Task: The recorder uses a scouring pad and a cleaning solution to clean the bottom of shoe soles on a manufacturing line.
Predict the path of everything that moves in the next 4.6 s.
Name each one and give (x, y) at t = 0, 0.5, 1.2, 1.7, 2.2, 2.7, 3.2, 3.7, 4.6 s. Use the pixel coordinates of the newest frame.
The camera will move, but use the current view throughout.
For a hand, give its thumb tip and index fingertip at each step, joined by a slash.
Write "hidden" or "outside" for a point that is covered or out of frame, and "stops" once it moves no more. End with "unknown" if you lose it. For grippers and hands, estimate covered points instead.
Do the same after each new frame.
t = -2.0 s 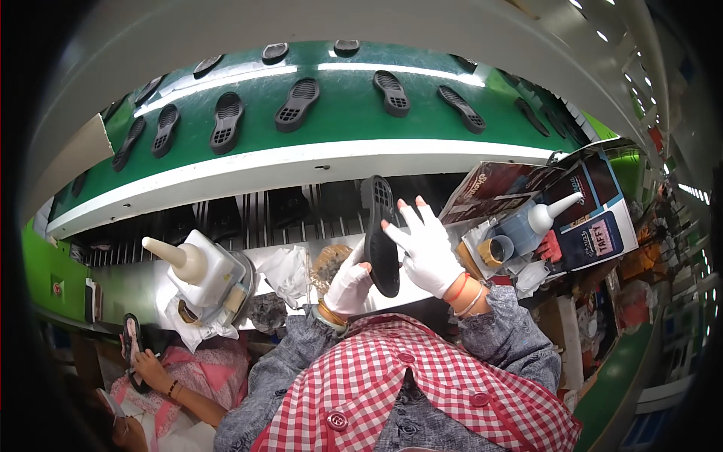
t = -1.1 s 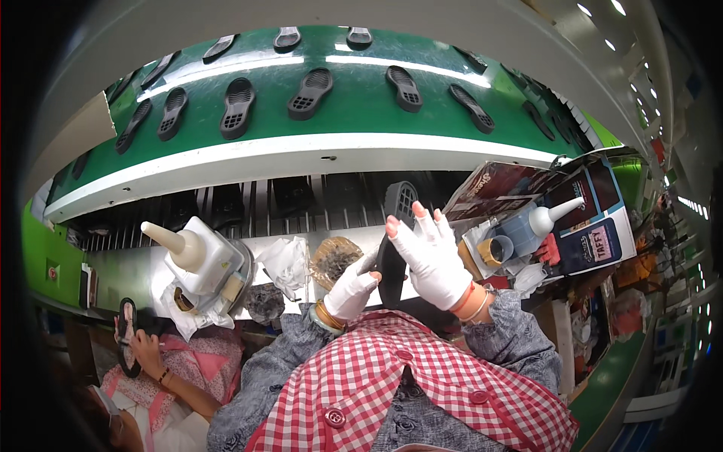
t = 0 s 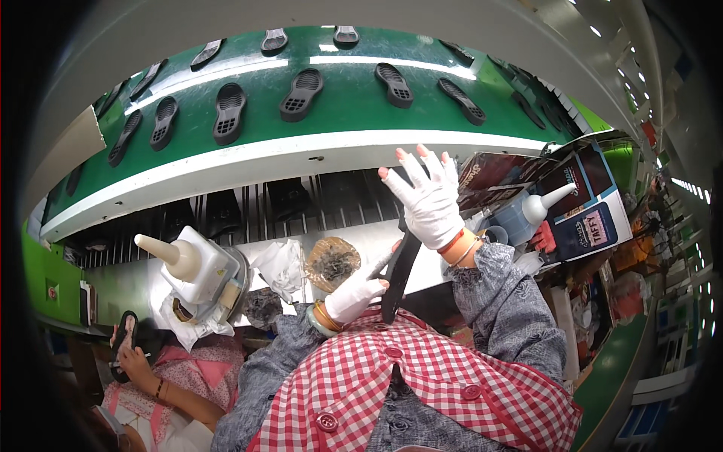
black rubber shoe sole: (404, 255) (393, 259) (380, 250) (446, 231) (515, 108) stops
black rubber shoe sole: (461, 101) (461, 101) (461, 101) (461, 101) (461, 101) (478, 105) (435, 216) (339, 272) (425, 266)
teal scouring pad strip: hidden hidden hidden hidden (556, 239) (547, 224) hidden hidden (502, 238)
left hand: (391, 282)/(397, 248) (370, 281)/(389, 250) (363, 281)/(375, 243) (438, 240)/(444, 218) (506, 115)/(493, 98) (496, 125)/(471, 104) (449, 248)/(425, 216) (359, 297)/(328, 275) (414, 275)/(424, 262)
right hand: (408, 199)/(381, 176) (414, 199)/(387, 173) (420, 243)/(393, 219) (504, 247)/(497, 222) (563, 231)/(564, 214) (555, 210)/(545, 186) (460, 239)/(432, 216) (398, 273)/(367, 272) (515, 233)/(512, 231)

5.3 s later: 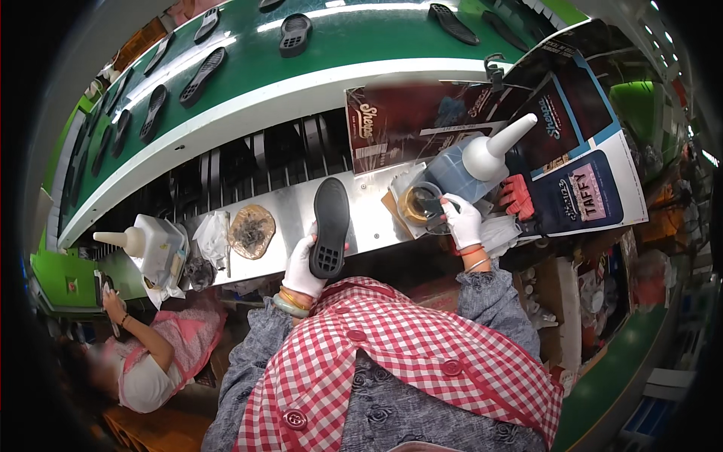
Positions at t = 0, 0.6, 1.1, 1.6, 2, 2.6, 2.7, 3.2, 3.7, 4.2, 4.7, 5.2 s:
black rubber shoe sole: (330, 227) (307, 219) (282, 216) (266, 212) (252, 218) (278, 240) (281, 245) (288, 263) (295, 262) (302, 237) (310, 250) (326, 235)
teal scouring pad strip: (430, 205) (390, 209) (301, 207) (281, 225) (274, 242) (267, 261) (264, 263) (249, 269) (259, 263) (349, 206) (402, 180) (435, 203)
left hand: (312, 237)/(326, 220) (275, 223)/(306, 213) (246, 225)/(283, 210) (234, 227)/(267, 207) (247, 237)/(253, 211) (257, 242)/(277, 225) (246, 232)/(288, 228) (257, 232)/(287, 235) (261, 228)/(296, 246) (280, 223)/(307, 225) (298, 249)/(312, 242) (302, 235)/(329, 233)
right hand: (441, 200)/(442, 197) (419, 198)/(408, 198) (321, 186)/(316, 187) (292, 204)/(291, 208) (284, 221)/(283, 224) (269, 239)/(269, 242) (264, 242)/(264, 245) (240, 247)/(252, 254) (255, 240)/(263, 247) (362, 179)/(361, 183) (425, 172)/(416, 165) (449, 194)/(449, 188)

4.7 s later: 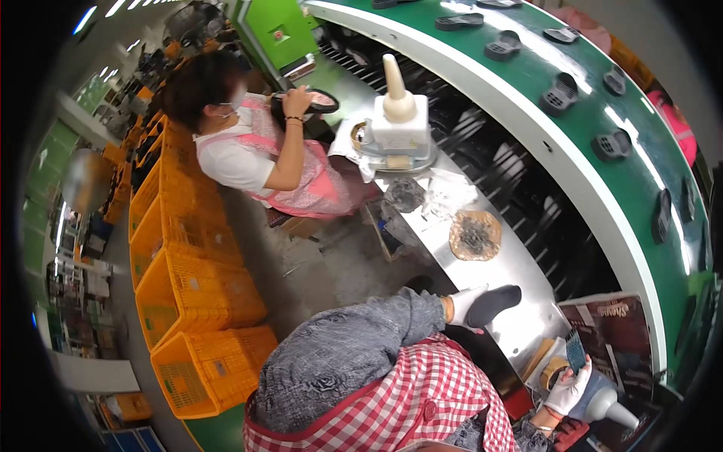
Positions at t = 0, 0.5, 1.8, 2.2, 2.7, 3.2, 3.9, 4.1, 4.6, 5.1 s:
black rubber shoe sole: (491, 306) (515, 318) (539, 304) (539, 307) (541, 315) (534, 321) (534, 314) (533, 316) (520, 329) (492, 329)
teal scouring pad strip: (575, 351) (566, 385) (547, 338) (540, 331) (558, 324) (561, 327) (531, 346) (526, 351) (510, 346) (501, 331)
left hand: (488, 295)/(496, 301) (508, 299)/(517, 319) (516, 299)/(538, 303) (517, 304)/(538, 308) (519, 323)/(540, 314) (512, 325)/(531, 323) (515, 299)/(532, 312) (516, 296)/(535, 311) (510, 300)/(523, 321) (498, 303)/(502, 323)
right hand: (588, 367)/(588, 355) (576, 392)/(578, 388) (569, 349)/(565, 336) (558, 343)/(558, 332) (572, 337)/(574, 326) (580, 337)/(576, 327) (553, 349)/(548, 342) (547, 354)/(541, 347) (532, 346)/(526, 339) (522, 320)/(511, 320)

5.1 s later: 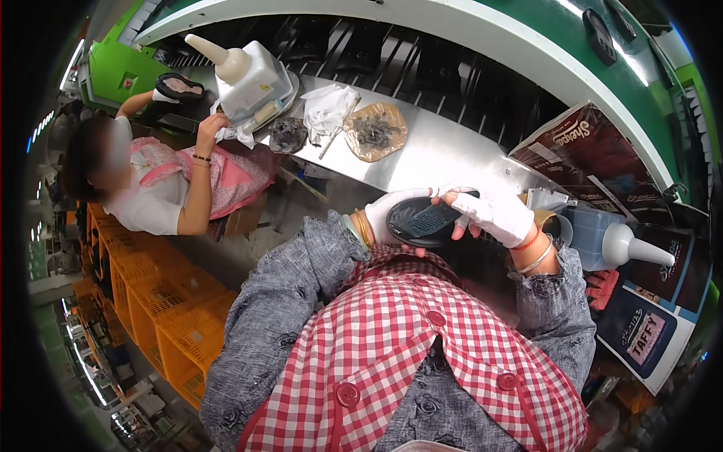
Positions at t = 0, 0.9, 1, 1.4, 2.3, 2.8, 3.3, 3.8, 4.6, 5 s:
black rubber shoe sole: (435, 218) (431, 225) (431, 226) (433, 220) (456, 177) (481, 150) (470, 137) (455, 133) (446, 131) (648, 108)
teal scouring pad strip: (432, 218) (450, 221) (462, 222) (486, 234) (570, 163) hidden hidden hidden hidden hidden
left hand: (425, 187)/(444, 206) (423, 197)/(434, 205) (419, 210)/(433, 203) (421, 188)/(429, 209) (421, 171)/(457, 165) (445, 167)/(473, 141) (449, 163)/(464, 129) (439, 158)/(453, 128) (406, 137)/(455, 145) (628, 83)/(638, 98)
right hand: (449, 194)/(440, 199) (471, 199)/(462, 206) (478, 203)/(469, 210) (513, 222)/(502, 222) (584, 201)/(595, 185) (493, 192)/(466, 142) (482, 168)/(467, 118) (478, 144)/(463, 97) (538, 169)/(536, 108) (579, 265)/(601, 225)

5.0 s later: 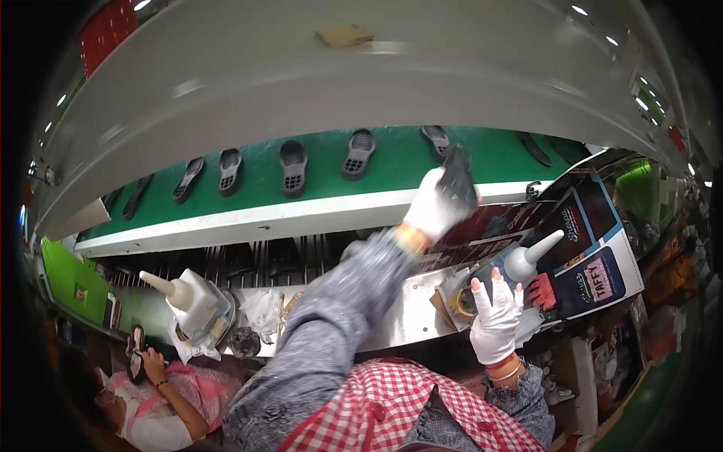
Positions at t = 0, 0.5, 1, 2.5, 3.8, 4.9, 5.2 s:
black rubber shoe sole: (456, 181) (495, 151) stops
black rubber shoe sole: (436, 141) (413, 190) (381, 256) (287, 351) (280, 342) (388, 301) (368, 311)
left hand: (438, 173)/(453, 171) (438, 146)/(424, 140) (395, 279)/(386, 253) (296, 368)/(287, 342) (275, 350)/(287, 339) (372, 303)/(381, 300) (352, 312)/(346, 305)
right hand: (482, 309)/(471, 281) (504, 315)/(498, 284) (442, 287)/(420, 262) (337, 354)/(309, 351) (327, 358)/(304, 358) (500, 293)/(489, 279) (499, 290)/(488, 275)

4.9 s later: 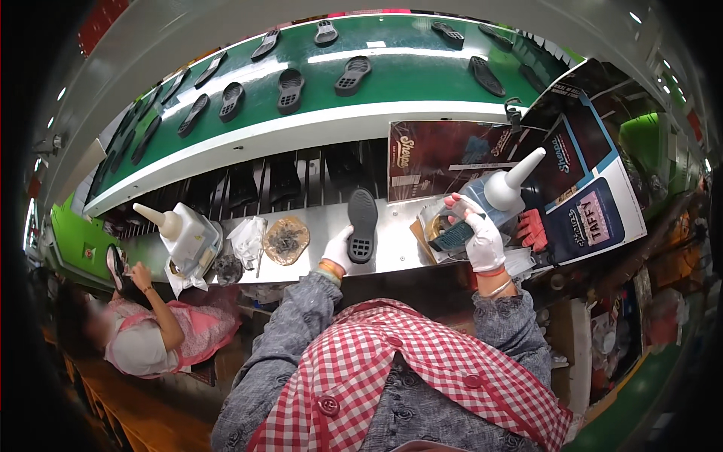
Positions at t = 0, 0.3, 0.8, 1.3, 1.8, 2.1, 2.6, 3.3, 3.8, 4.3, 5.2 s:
black rubber shoe sole: (361, 226) (340, 237) stops
teal scouring pad strip: (454, 236) (445, 231) (395, 219) (365, 215) (354, 214) hidden hidden hidden hidden hidden hidden
left hand: (346, 228)/(355, 225) (330, 240)/(326, 234) (391, 182)/(398, 165) (354, 156)/(363, 160) (338, 170)/(335, 165) (329, 173)/(324, 172) (303, 177)/(304, 178) (278, 201)/(279, 204) (297, 200)/(301, 193) (335, 200)/(333, 194) (366, 140)/(362, 139)
right hand: (467, 212)/(454, 196) (465, 208)/(454, 191) (408, 192)/(391, 176) (369, 188)/(356, 169) (350, 194)/(340, 159) (347, 192)/(332, 155) (331, 202)/(309, 177) (304, 215)/(278, 195) (322, 216)/(301, 191) (350, 206)/(333, 180) (422, 187)/(428, 158)

